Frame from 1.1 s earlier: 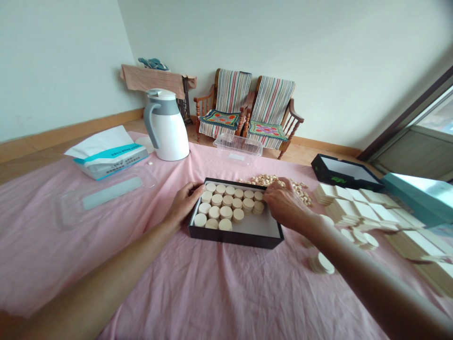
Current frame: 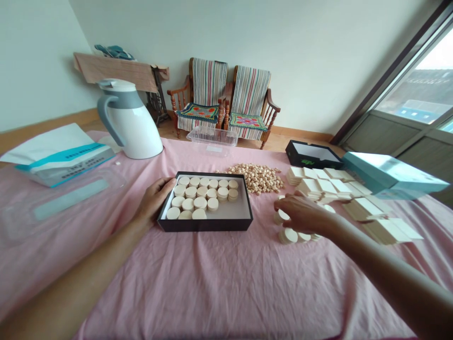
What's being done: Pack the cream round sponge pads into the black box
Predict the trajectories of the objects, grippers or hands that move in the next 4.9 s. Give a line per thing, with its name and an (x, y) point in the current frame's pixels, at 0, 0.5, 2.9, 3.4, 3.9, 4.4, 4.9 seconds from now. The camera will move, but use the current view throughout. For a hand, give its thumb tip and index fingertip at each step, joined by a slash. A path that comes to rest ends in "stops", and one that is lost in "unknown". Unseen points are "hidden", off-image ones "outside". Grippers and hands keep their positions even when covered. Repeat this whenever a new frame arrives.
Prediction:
stack of cream round sponge pads: (282, 216) (278, 217) (219, 214) (210, 214) stops
left hand: (179, 182)/(179, 184) (178, 181)/(179, 183) (176, 182)/(179, 182) (176, 181)/(179, 182) (227, 223)/(236, 213) (297, 250)/(302, 232) (295, 244)/(301, 239)
right hand: (285, 222)/(279, 214) (281, 220)/(277, 217) (230, 213)/(228, 217) (237, 205)/(228, 206) (304, 186)/(301, 181) (315, 194)/(309, 191) (310, 197)/(305, 192)

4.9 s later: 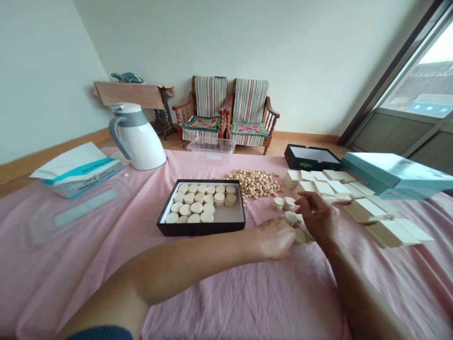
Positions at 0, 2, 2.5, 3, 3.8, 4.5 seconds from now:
left hand: (289, 247)/(295, 242) (168, 184)/(169, 178) (174, 196)/(177, 188) stops
right hand: (303, 199)/(299, 194) (243, 199)/(238, 197) (219, 212)/(222, 215) unknown

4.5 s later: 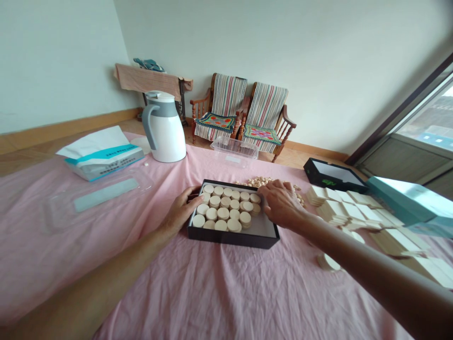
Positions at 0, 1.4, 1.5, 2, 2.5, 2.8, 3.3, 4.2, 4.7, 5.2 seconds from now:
stack of cream round sponge pads: (328, 262) (328, 262) (328, 262) (328, 262) (324, 262) (323, 263) (278, 224) (258, 226) (257, 227) (249, 230)
right hand: (267, 206)/(262, 198) (347, 262)/(330, 248) (342, 265)/(329, 252) (339, 268)/(320, 250) (338, 269)/(323, 261) (336, 271)/(315, 251) (285, 230)/(278, 226) (267, 232)/(256, 225) (273, 233)/(261, 228) (268, 232)/(264, 236)

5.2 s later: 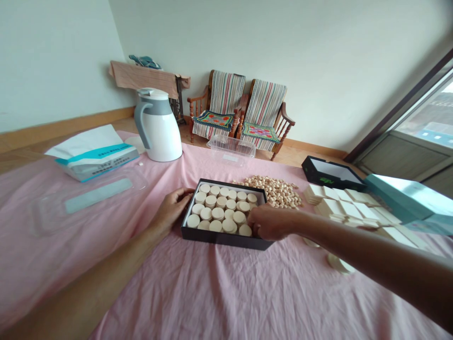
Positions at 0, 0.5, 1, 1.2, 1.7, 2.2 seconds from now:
right hand: (264, 233)/(260, 237) (258, 216)/(243, 219) (256, 219)/(238, 221) (268, 209)/(249, 205) (330, 239)/(316, 229) (319, 246)/(307, 235)

